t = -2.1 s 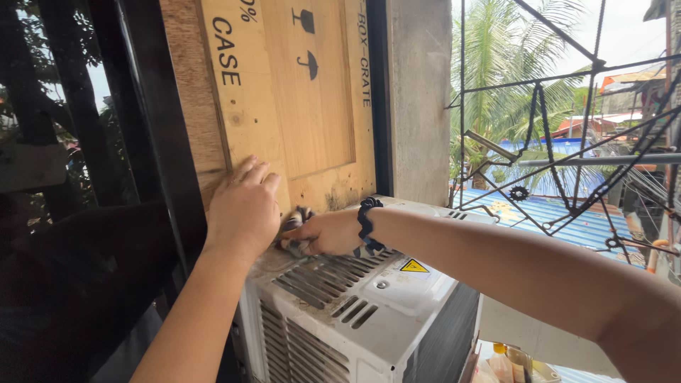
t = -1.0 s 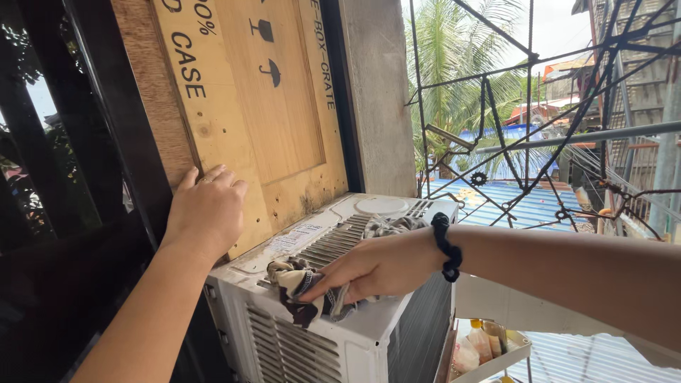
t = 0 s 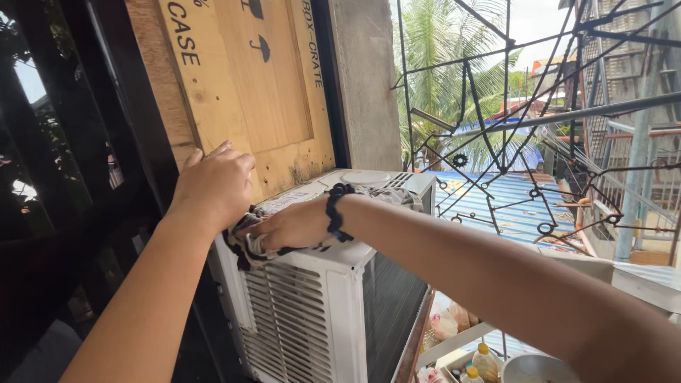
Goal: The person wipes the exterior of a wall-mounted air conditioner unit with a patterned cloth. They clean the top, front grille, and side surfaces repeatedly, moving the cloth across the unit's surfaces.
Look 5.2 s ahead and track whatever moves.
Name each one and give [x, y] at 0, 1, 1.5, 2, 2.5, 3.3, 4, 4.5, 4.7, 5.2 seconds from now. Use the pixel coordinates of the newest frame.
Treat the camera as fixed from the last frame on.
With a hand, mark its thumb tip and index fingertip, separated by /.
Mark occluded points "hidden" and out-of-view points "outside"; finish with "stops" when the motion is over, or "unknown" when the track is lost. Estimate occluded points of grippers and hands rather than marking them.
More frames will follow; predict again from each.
camouflage patterned cloth: [253, 243] [376, 253] [406, 243] [393, 252] [468, 224] [482, 373] outside outside outside outside
left hand: [242, 174]/[245, 172] [259, 213]/[241, 196] [259, 218]/[243, 202] [255, 219]/[243, 206] [248, 219]/[237, 206] [476, 331]/[471, 317] [486, 306]/[495, 312] [463, 365]/[462, 360] outside outside
right hand: [257, 249]/[233, 235] [350, 232]/[351, 228] [411, 204]/[398, 194] [402, 229]/[382, 215] [505, 201]/[475, 192] [499, 335]/[480, 287] outside outside outside outside

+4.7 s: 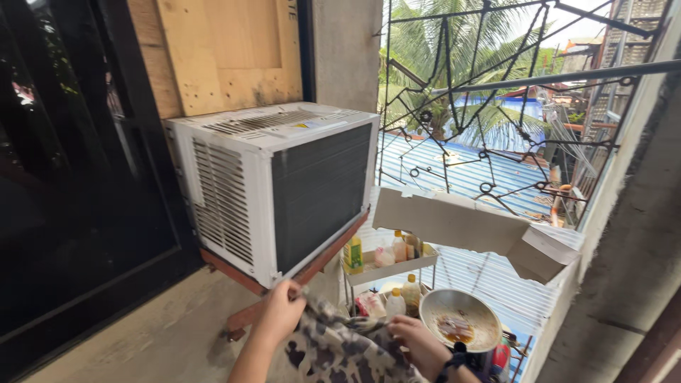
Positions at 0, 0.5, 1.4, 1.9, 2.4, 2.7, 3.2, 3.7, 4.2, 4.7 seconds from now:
camouflage patterned cloth: [346, 349] [314, 318] [220, 229] [237, 236] [241, 227] [209, 207] [166, 221] [186, 206] [219, 225] [213, 218]
left hand: [303, 299]/[297, 291] [289, 329]/[303, 318] [226, 249]/[215, 229] [246, 260]/[240, 238] [251, 252]/[241, 227] [227, 215]/[208, 206] [192, 174]/[179, 166] [212, 176]/[193, 164] [233, 181]/[222, 173] [249, 215]/[227, 191]
right hand: [386, 326]/[382, 327] [348, 277]/[336, 278] [264, 231]/[263, 211] [241, 184]/[249, 159] [248, 180]/[261, 157] [242, 183]/[260, 155] [246, 190]/[262, 154] [245, 179]/[255, 156] stops

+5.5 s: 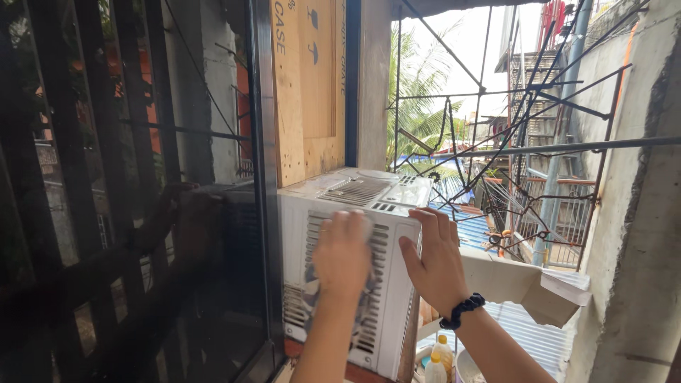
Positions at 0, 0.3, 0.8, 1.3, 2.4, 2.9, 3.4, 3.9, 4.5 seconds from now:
camouflage patterned cloth: [346, 266] [336, 267] [318, 251] [325, 288] [282, 317] [301, 323] [304, 322] [325, 323] [288, 346]
left hand: [359, 240]/[356, 214] [356, 240]/[342, 215] [318, 233]/[301, 228] [345, 247]/[336, 239] [328, 244]/[318, 240] [342, 260]/[329, 246] [345, 265]/[331, 256] [337, 270]/[325, 261] [339, 276]/[326, 271]

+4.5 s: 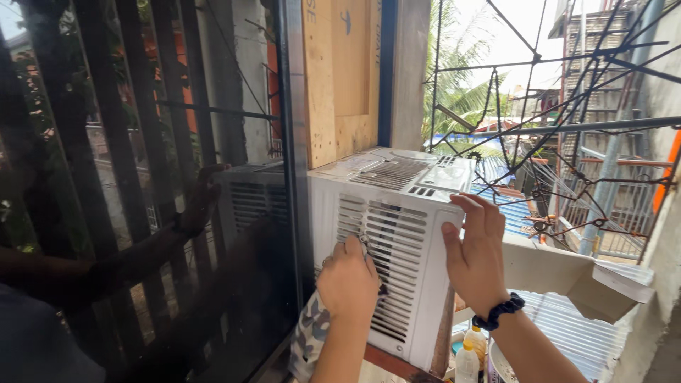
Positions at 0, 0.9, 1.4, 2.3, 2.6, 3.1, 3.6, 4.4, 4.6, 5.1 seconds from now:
camouflage patterned cloth: [316, 324] [436, 330] [374, 329] [411, 359] [365, 347] [355, 326] [357, 336] outside outside outside
left hand: [368, 258]/[356, 253] [427, 274]/[411, 271] [415, 276]/[402, 277] [385, 268]/[381, 274] [417, 289]/[405, 290] [367, 282]/[355, 284] [369, 282]/[358, 285] [422, 336]/[411, 324] [403, 328]/[419, 331] [444, 358]/[465, 359]
right hand: [450, 225]/[456, 198] [450, 226]/[456, 197] [452, 225]/[458, 197] [449, 226]/[456, 198] [449, 225]/[456, 198] [448, 226]/[455, 197] [450, 226]/[456, 198] [442, 238]/[456, 190] [450, 266]/[468, 208] outside

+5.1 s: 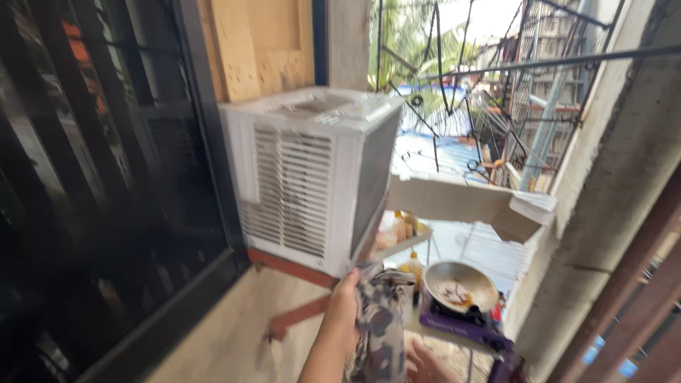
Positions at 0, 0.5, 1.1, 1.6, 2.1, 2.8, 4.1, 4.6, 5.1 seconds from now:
camouflage patterned cloth: [380, 324] [418, 361] [442, 339] [378, 319] [366, 234] [344, 274] [355, 303] [352, 310] [358, 309]
left hand: [355, 272]/[374, 271] [345, 287]/[352, 293] [458, 290]/[451, 291] [329, 264]/[325, 274] [305, 292]/[310, 283] [294, 285]/[258, 264] [296, 282]/[272, 249] [293, 279]/[272, 247] [284, 286]/[276, 250]
right hand: [405, 330]/[394, 324] [491, 326]/[477, 330] [430, 350]/[418, 331] [421, 286]/[403, 287] [345, 220]/[341, 188] [340, 281]/[314, 261] [353, 261]/[362, 239] [357, 273]/[354, 268] [365, 261]/[350, 246]

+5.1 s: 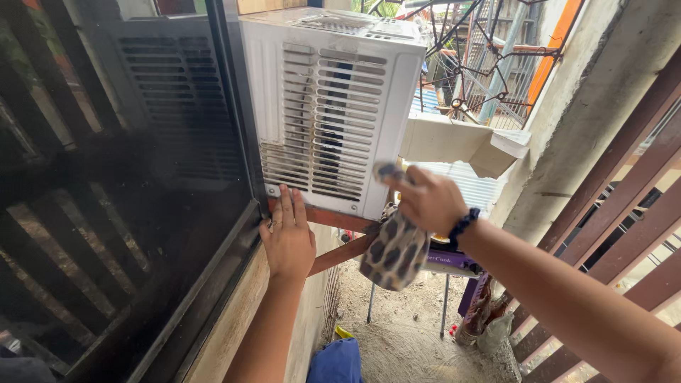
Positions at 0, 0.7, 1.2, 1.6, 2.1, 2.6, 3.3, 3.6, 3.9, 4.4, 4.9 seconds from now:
camouflage patterned cloth: [396, 243] [393, 272] [400, 228] [345, 228] [345, 238] [350, 253] [343, 245] [344, 250] [373, 249] [371, 259] [368, 269]
left hand: [306, 229]/[295, 191] [327, 77]/[320, 19] [308, 58]/[321, 22] [301, 51]/[317, 29] [298, 63]/[320, 26] [298, 69]/[317, 21] [296, 70]/[315, 25] [298, 71]/[314, 23] [301, 74]/[317, 26] stops
right hand: [399, 195]/[383, 180] [383, 220]/[372, 211] [388, 152]/[370, 114] [329, 195]/[313, 153] [334, 180]/[313, 131] [340, 198]/[313, 158] [333, 197]/[307, 153] [334, 195]/[308, 153] [334, 228]/[311, 198] [340, 221]/[317, 188] [350, 243]/[322, 211]

